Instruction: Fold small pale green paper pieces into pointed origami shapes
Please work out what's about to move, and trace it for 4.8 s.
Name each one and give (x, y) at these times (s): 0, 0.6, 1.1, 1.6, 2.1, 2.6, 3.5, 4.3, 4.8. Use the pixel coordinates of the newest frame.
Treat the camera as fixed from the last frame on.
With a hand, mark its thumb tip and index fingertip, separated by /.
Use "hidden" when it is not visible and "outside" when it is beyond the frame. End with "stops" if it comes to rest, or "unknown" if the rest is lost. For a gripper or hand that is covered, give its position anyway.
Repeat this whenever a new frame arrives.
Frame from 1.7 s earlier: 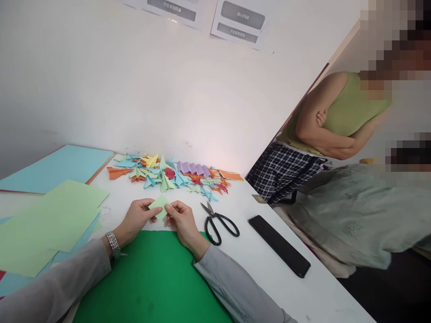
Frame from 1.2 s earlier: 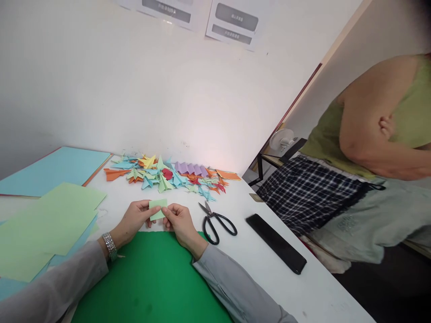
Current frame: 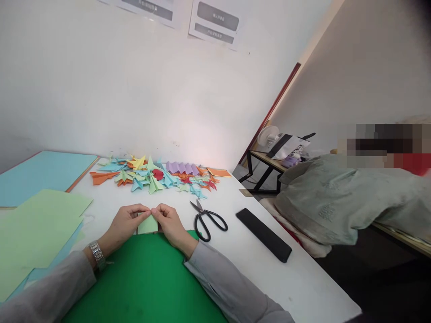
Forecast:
small pale green folded paper: (147, 224) (148, 217) (150, 219) (150, 217) (148, 211) (151, 208) stops
left hand: (154, 212)/(153, 215) (149, 207)/(143, 213) (149, 206)/(143, 215) (155, 212)/(151, 216) (153, 209)/(152, 210) (154, 211)/(146, 217) (151, 207)/(147, 216) (152, 211)/(150, 192) (151, 213)/(152, 205)
right hand: (151, 209)/(155, 217) (155, 205)/(157, 215) (154, 206)/(157, 216) (155, 206)/(157, 215) (150, 210)/(154, 214) (151, 210)/(156, 216) (156, 205)/(157, 214) (157, 203)/(158, 208) (159, 204)/(158, 207)

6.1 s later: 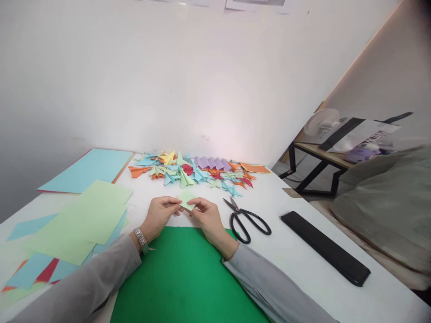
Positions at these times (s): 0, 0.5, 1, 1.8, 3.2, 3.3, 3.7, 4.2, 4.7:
left hand: (182, 206)/(182, 201) (184, 204)/(182, 203) (185, 205)/(182, 205) (186, 205)/(181, 207) (189, 208)/(181, 201) (189, 207)/(181, 201) (185, 203)/(179, 198) (188, 207)/(179, 199) (191, 212)/(182, 199)
right hand: (191, 211)/(188, 204) (189, 202)/(189, 204) (189, 202)/(192, 203) (190, 200)/(194, 202) (189, 202)/(192, 203) (189, 202)/(193, 203) (189, 202)/(193, 203) (189, 203)/(193, 203) (191, 201)/(199, 196)

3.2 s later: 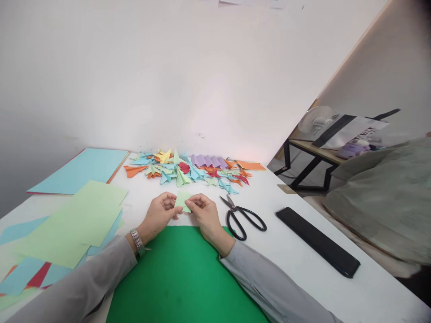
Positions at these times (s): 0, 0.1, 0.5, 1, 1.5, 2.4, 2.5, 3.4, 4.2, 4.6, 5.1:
left hand: (186, 207)/(178, 200) (186, 206)/(178, 200) (181, 202)/(176, 197) (185, 206)/(176, 198) (187, 211)/(178, 198) (185, 207)/(180, 197) (185, 208)/(180, 197) (189, 211)/(184, 210) (185, 203)/(183, 208) (186, 209)/(181, 198) (188, 212)/(182, 201)
right hand: (186, 201)/(189, 202) (186, 201)/(190, 202) (186, 201)/(189, 202) (185, 202)/(190, 202) (188, 200)/(196, 194) (189, 199)/(192, 200) (188, 200)/(192, 199) (183, 204)/(187, 213) (184, 201)/(187, 211) (183, 202)/(188, 211) (180, 207)/(192, 212)

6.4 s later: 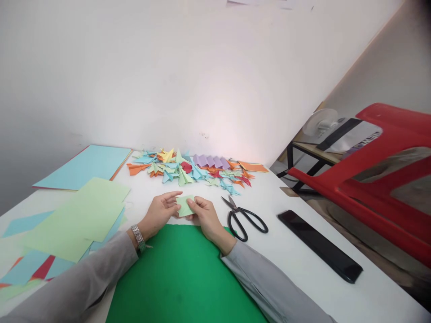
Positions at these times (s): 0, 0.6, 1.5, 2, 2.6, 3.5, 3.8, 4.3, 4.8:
left hand: (185, 205)/(184, 193) (190, 213)/(184, 201) (185, 202)/(180, 192) (176, 193)/(175, 190) (182, 199)/(179, 202) (182, 197)/(180, 202) (184, 201)/(183, 203) (183, 197)/(179, 203) (182, 197)/(181, 200)
right hand: (187, 199)/(188, 210) (183, 203)/(188, 212) (186, 200)/(190, 212) (181, 207)/(186, 220) (183, 205)/(184, 212) (180, 207)/(186, 219) (193, 195)/(191, 206) (189, 202)/(189, 194) (188, 204)/(185, 194)

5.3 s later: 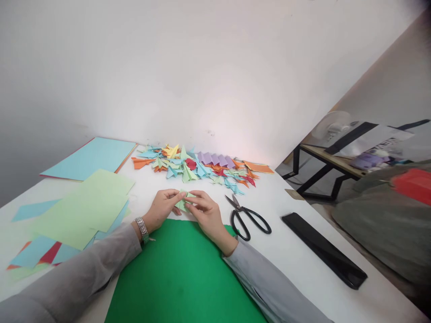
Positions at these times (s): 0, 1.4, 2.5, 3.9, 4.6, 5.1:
small pale green folded paper: (184, 201) (184, 205) (183, 207) stops
left hand: (188, 193)/(188, 199) (191, 198)/(187, 202) (189, 194)/(187, 204) (191, 203)/(186, 205) (191, 202)/(183, 208) (192, 202)/(179, 209)
right hand: (187, 204)/(183, 199) (183, 207)/(187, 206) (182, 207)/(188, 208) stops

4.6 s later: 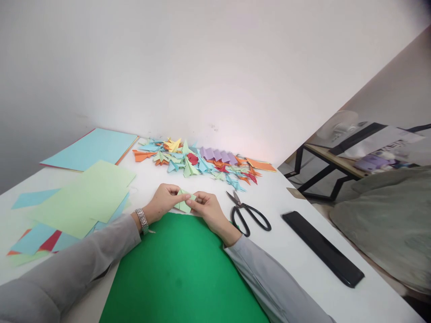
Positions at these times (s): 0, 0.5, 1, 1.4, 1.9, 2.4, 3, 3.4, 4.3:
small pale green folded paper: (185, 201) (185, 204) (184, 203) (185, 202) (185, 204) (194, 199) (196, 199) (199, 201) (195, 206)
left hand: (192, 196)/(184, 201) (193, 196)/(180, 203) (191, 191)/(182, 202) (189, 187)/(179, 201) (191, 190)/(179, 201) (193, 193)/(185, 203) (194, 203)/(187, 208) (198, 206)/(190, 213) (194, 204)/(187, 211)
right hand: (184, 201)/(189, 203) (184, 201)/(190, 204) (185, 202)/(192, 203) (185, 200)/(192, 204) (185, 201)/(193, 207) (195, 191)/(198, 196) (189, 194)/(195, 200) (195, 189)/(198, 197) (187, 196)/(193, 205)

